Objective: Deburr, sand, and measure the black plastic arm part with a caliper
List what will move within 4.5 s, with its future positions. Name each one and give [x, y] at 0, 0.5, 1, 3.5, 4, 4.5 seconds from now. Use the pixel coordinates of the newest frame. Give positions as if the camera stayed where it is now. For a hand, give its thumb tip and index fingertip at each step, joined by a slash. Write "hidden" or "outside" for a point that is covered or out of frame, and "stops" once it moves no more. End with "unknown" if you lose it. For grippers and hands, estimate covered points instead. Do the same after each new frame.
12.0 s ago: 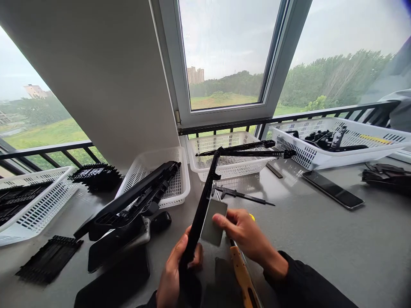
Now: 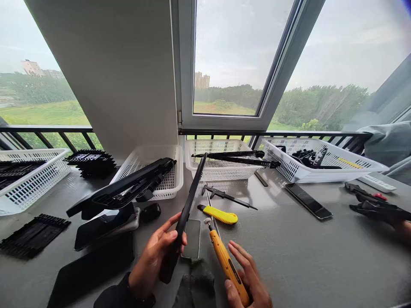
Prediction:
long black plastic arm part: [184, 218] [223, 232] [221, 228] hidden hidden [193, 234]
dark gray cloth: [196, 287] [200, 272] [199, 271] hidden [171, 242] [171, 221]
left hand: [178, 228]/[184, 214] [212, 285]/[218, 241] [194, 273]/[216, 248] unknown

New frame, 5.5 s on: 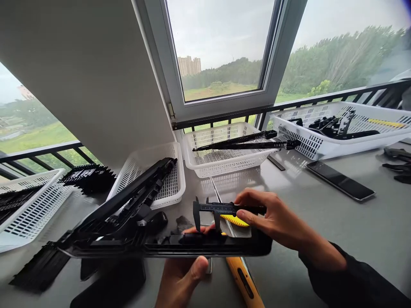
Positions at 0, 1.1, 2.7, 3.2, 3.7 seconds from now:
long black plastic arm part: [167, 246] [174, 267] hidden [147, 215] [163, 199]
black caliper: [230, 210] [221, 219] [242, 198] [254, 204] [254, 204]
left hand: [204, 253]/[202, 229] [239, 278]/[232, 249] unknown
right hand: [236, 210]/[235, 209] [224, 224]/[236, 223] [242, 193]/[244, 194] [188, 270]/[194, 267] [146, 214]/[160, 219]

